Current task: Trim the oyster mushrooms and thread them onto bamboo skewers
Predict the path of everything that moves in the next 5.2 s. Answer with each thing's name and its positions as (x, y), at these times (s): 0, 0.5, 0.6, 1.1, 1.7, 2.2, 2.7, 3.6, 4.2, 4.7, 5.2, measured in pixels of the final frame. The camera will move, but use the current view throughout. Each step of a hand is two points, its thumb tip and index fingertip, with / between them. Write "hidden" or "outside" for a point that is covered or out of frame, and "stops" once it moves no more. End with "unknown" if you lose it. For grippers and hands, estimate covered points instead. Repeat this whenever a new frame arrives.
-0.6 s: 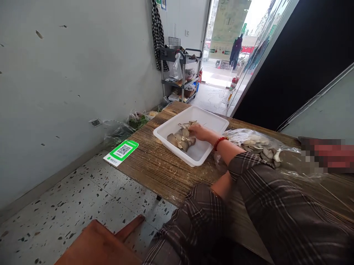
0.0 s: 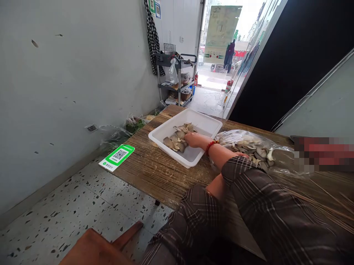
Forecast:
bamboo skewer: hidden hidden hidden (300, 188) (283, 181) (278, 164) (285, 165) (267, 168) (267, 168) (267, 168) (271, 171)
broad gray oyster mushroom: hidden hidden hidden hidden (238, 167) (238, 167) (247, 157) (268, 162) (269, 160) (270, 161) (275, 164)

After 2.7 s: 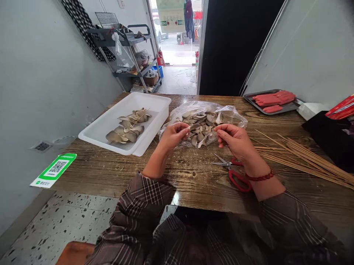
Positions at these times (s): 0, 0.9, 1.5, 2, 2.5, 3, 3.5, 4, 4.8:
bamboo skewer: (215, 130) (206, 137) (206, 137) (206, 136) (209, 138) (205, 139) (203, 141) (220, 130) (218, 131)
broad gray oyster mushroom: (186, 132) (203, 131) (203, 129) (206, 129) (209, 131) (201, 130) (201, 130) (227, 121) (224, 123)
left hand: (190, 130)/(189, 130) (205, 136)/(202, 135) (204, 133)/(198, 134) (202, 136)/(199, 135) (206, 138)/(204, 140) (203, 134)/(200, 134) (200, 129)/(196, 134) (196, 131)/(197, 133) (203, 139)/(198, 138)
right hand: (215, 130)/(214, 131) (208, 141)/(201, 139) (208, 141)/(201, 139) (209, 141)/(201, 139) (207, 141)/(204, 143) (205, 143)/(202, 142) (205, 143)/(200, 142) (219, 130)/(217, 131) (217, 131)/(214, 134)

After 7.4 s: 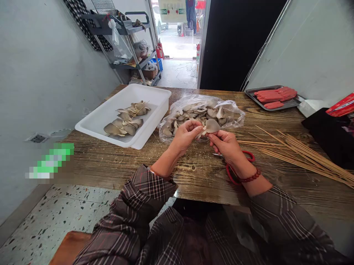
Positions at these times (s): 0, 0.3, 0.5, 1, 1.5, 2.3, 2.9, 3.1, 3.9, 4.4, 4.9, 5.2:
bamboo skewer: (207, 134) (205, 136) (203, 136) (214, 129) (220, 125) (210, 134) (206, 137) (206, 137) (206, 138) (205, 138) stops
broad gray oyster mushroom: (212, 127) (205, 130) (202, 128) (218, 120) (227, 116) (212, 127) (208, 130) (208, 130) (209, 131) (210, 130) (207, 131) (203, 129)
small pale oyster mushroom: (202, 130) (199, 132) (196, 132) (207, 128) (214, 122) (202, 132) (198, 136) (198, 136) (197, 136) (197, 137) (196, 136) (193, 137)
left hand: (205, 128)/(203, 128) (203, 129)/(200, 134) (199, 127)/(196, 130) (198, 122)/(198, 124) (195, 133)/(197, 130) (191, 121)/(189, 120) (188, 119)/(185, 118) (188, 118)/(185, 119) (190, 120)/(187, 122) (190, 121)/(188, 123) (198, 122)/(198, 124) (197, 121)/(194, 128)
right hand: (207, 134)/(207, 139) (203, 138)/(202, 141) (204, 139)/(201, 140) (214, 129)/(211, 133) (220, 125)/(216, 126) (210, 135)/(206, 137) (206, 138)/(204, 142) (206, 139)/(204, 143) (207, 139)/(204, 142) (206, 139)/(204, 143) (203, 138)/(202, 142) (202, 141)/(199, 140)

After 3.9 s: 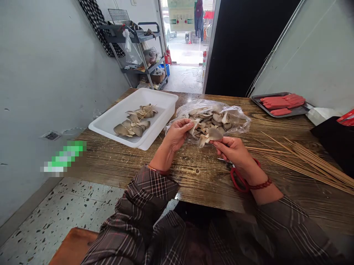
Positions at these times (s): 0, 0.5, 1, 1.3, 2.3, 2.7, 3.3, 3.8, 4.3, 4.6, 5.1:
bamboo skewer: (211, 141) (210, 142) (210, 142) (208, 142) (211, 139) (218, 133) (226, 128) (222, 130) (218, 133) (211, 140) (210, 140)
broad gray oyster mushroom: (215, 135) (216, 134) (213, 135) (209, 133) (213, 130) (223, 123) (232, 118) (229, 120) (225, 122) (215, 130) (214, 130)
pale oyster mushroom piece: (194, 127) (194, 128) (201, 130) (198, 133) (202, 134) (209, 129) (217, 121) (213, 123) (209, 127) (202, 135) (201, 135)
gray oyster mushroom piece: hidden hidden hidden hidden hidden hidden hidden (196, 126) (189, 122) stops
left hand: (196, 124)/(193, 125) (197, 125)/(194, 126) (204, 126)/(204, 128) (203, 125)/(200, 132) (205, 127)/(200, 133) (205, 126)/(202, 129) (207, 137)/(207, 139) (199, 127)/(194, 117) (191, 118)/(191, 120) (192, 118)/(191, 123) (194, 119)/(194, 121)
right hand: (212, 143)/(209, 146) (211, 143)/(209, 147) (209, 141)/(208, 146) (207, 144)/(204, 144) (213, 143)/(207, 142) (220, 137)/(215, 135) (228, 132)/(222, 129) (225, 134)/(219, 132) (222, 137)/(216, 135) (214, 143)/(208, 143) (213, 143)/(208, 142)

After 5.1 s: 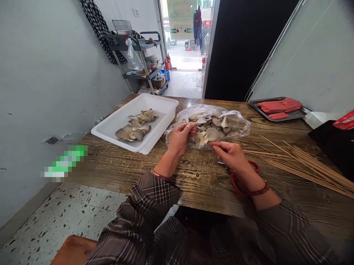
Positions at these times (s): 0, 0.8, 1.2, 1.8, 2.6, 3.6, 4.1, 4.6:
bamboo skewer: (210, 144) (211, 143) (211, 143) (210, 142) (207, 144) (221, 133) (226, 131) (227, 130)
broad gray oyster mushroom: (213, 134) (214, 134) (215, 134) (216, 133) hidden (231, 126) (237, 124) (238, 123)
gray oyster mushroom piece: (192, 126) (200, 123) (202, 121) (207, 125) (205, 130) (225, 117) (233, 114) (234, 113)
left hand: (195, 123)/(194, 126) (196, 127)/(193, 127) (198, 129)/(196, 128) (199, 124)/(200, 128) (203, 129)/(199, 133) (195, 123)/(196, 126) (201, 134)/(205, 133) (200, 132)/(201, 132)
right hand: (213, 147)/(208, 145) (213, 147)/(208, 146) (213, 146)/(208, 145) (213, 145)/(208, 143) (209, 148)/(204, 146) (222, 136)/(219, 136) (229, 133)/(224, 132) (230, 132)/(224, 132)

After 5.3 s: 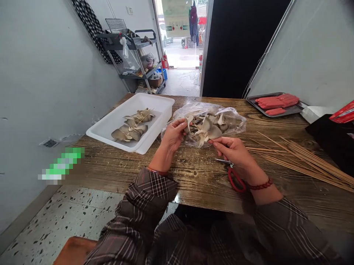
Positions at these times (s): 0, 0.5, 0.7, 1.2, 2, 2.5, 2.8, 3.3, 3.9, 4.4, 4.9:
bamboo skewer: (210, 141) (209, 141) (209, 142) (208, 142) (209, 139) (223, 130) (221, 131) (219, 133) (210, 140) (204, 146) (208, 143)
broad gray oyster mushroom: (215, 132) (215, 133) (215, 133) (214, 133) (216, 130) (232, 122) (230, 123) (228, 124) (216, 131) (211, 136) (212, 134)
gray oyster mushroom piece: (207, 125) (206, 126) (206, 126) (205, 126) (209, 123) (229, 112) (226, 113) (222, 114) (208, 123) hidden hidden
small oyster mushroom piece: (189, 121) (191, 123) (192, 125) (197, 132) (197, 130) (212, 115) (210, 116) (206, 119) (194, 130) (194, 142) hidden
gray-brown oyster mushroom piece: hidden hidden hidden hidden hidden hidden hidden (189, 125) (185, 120) (182, 122) (196, 122)
left hand: (190, 122)/(188, 122) (192, 124)/(189, 123) (193, 125)/(188, 125) (197, 131)/(195, 129) (194, 123)/(194, 125) (193, 132)/(193, 129) (190, 130)/(192, 131) (186, 122)/(182, 123) (187, 121)/(181, 120) (182, 116)/(177, 118) (192, 124)/(193, 123)
right hand: (211, 143)/(208, 145) (211, 144)/(208, 146) (211, 143)/(207, 145) (209, 143)/(205, 146) (211, 142)/(208, 143) (224, 132)/(221, 132) (222, 133)/(218, 134) (221, 134)/(217, 135) (212, 142)/(208, 144) (206, 149)/(204, 151) (209, 144)/(207, 147)

